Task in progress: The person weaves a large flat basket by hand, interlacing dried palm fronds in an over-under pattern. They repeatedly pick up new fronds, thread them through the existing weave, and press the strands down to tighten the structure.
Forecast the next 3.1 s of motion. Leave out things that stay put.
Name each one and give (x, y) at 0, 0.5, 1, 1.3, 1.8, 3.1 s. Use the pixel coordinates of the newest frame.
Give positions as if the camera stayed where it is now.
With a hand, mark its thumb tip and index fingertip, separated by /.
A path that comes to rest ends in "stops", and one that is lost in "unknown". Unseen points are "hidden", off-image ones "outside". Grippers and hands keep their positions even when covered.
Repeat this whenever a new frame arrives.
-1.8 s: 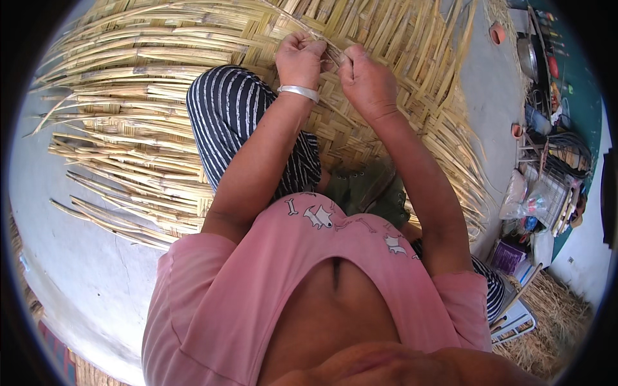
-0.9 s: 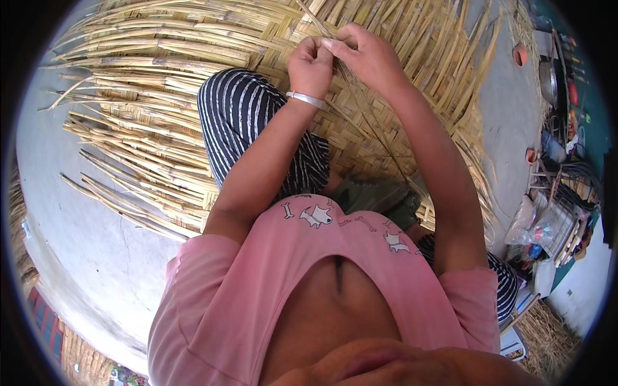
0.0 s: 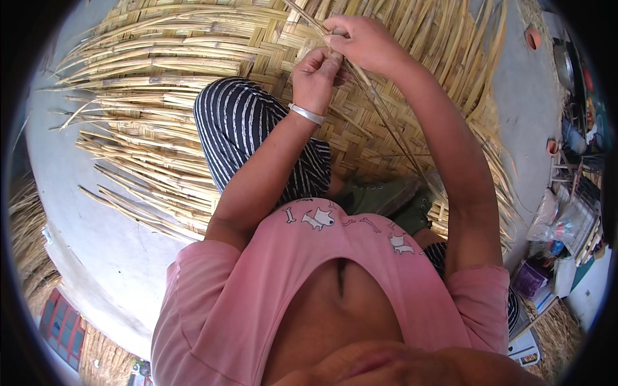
long dried palm frond strip: (355, 71) (358, 76) (353, 76) (357, 80) (367, 97) (351, 59)
left hand: (338, 53)/(342, 62) (339, 55)/(344, 63) (339, 53)/(339, 64) (339, 57)/(335, 65) (347, 59)/(336, 50) (341, 49)/(336, 58)
right hand: (327, 38)/(329, 30) (333, 37)/(329, 33) (332, 42)/(329, 34) (336, 40)/(333, 34) (324, 44)/(323, 37) (352, 53)/(352, 53)

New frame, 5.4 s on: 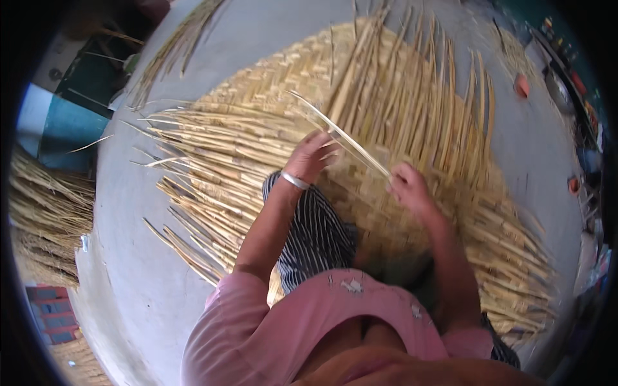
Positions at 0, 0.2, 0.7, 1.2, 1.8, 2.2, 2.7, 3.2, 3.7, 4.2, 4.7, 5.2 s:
long dried palm frond strip: (379, 167) (387, 197) (386, 196) (387, 211) (383, 214) (380, 202) (383, 195) (377, 190) (393, 187) (391, 198) (397, 197) (401, 200)
left hand: (305, 131)/(311, 130) (376, 200)/(384, 188) (372, 181)/(374, 181) (374, 202)/(378, 197) (360, 192)/(366, 185) (329, 169)/(334, 168) (311, 156)/(323, 150) (354, 171)/(359, 174) (318, 162)/(326, 161) (376, 188)/(380, 184) (362, 180)/(367, 177) (318, 155)/(322, 152)
right hand: (390, 178)/(391, 179) (395, 202)/(389, 202) (392, 205)/(389, 205) (391, 218)/(393, 215) (389, 221)/(389, 224) (400, 214)/(403, 217) (403, 209)/(411, 216) (376, 218)/(378, 212) (425, 198)/(421, 197) (406, 203)/(401, 204) (420, 200)/(418, 203) (425, 204)/(421, 205)

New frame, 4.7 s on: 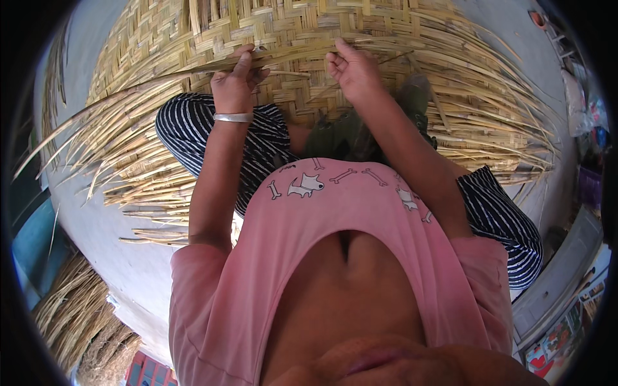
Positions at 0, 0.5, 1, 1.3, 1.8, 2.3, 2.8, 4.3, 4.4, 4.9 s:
long dried palm frond strip: (304, 48) (313, 50) (295, 34) (303, 32) (285, 46) (292, 38) (300, 41) (297, 39) stops
left hand: (246, 53)/(253, 47) (185, 62)/(190, 56) (138, 84)/(144, 77) (124, 86)/(130, 80) (196, 67)/(193, 59) (268, 49)/(267, 47) (289, 48)/(286, 45) (280, 43)/(279, 39) (274, 43)/(275, 42) (281, 41)/(280, 43)
right hand: (339, 41)/(338, 45) (349, 43)/(345, 46) (376, 29)/(375, 30) (379, 30)/(378, 31) (322, 35)/(321, 35) (333, 28)/(325, 28) (321, 35)/(318, 38) (307, 34)/(305, 39) stops

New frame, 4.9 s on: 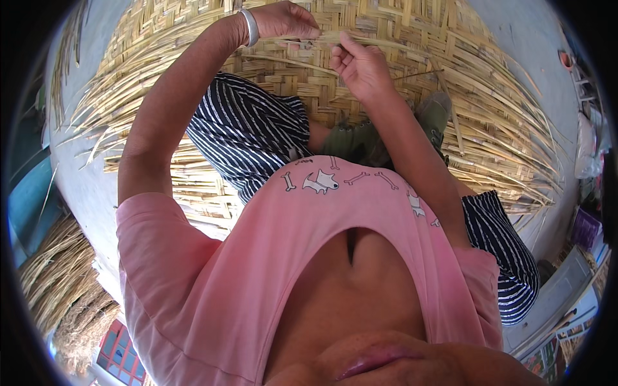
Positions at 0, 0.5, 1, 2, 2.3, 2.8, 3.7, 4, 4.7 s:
long dried palm frond strip: (330, 37) (320, 26) (317, 21) outside outside (238, 5) (273, 2) (277, 9) (277, 12)
left hand: (318, 35)/(316, 36) (250, 30)/(252, 22) (250, 27)/(247, 25) outside/(172, 7) (191, 5)/(181, 17) (159, 16)/(147, 24) outside/(249, 5) (251, 6)/(242, 14) (266, 10)/(271, 21)
right hand: (345, 34)/(342, 35) (362, 29)/(360, 30) (362, 24)/(360, 26) outside outside (295, 2)/(289, 6) outside/(278, 3) (304, 3)/(305, 5) outside

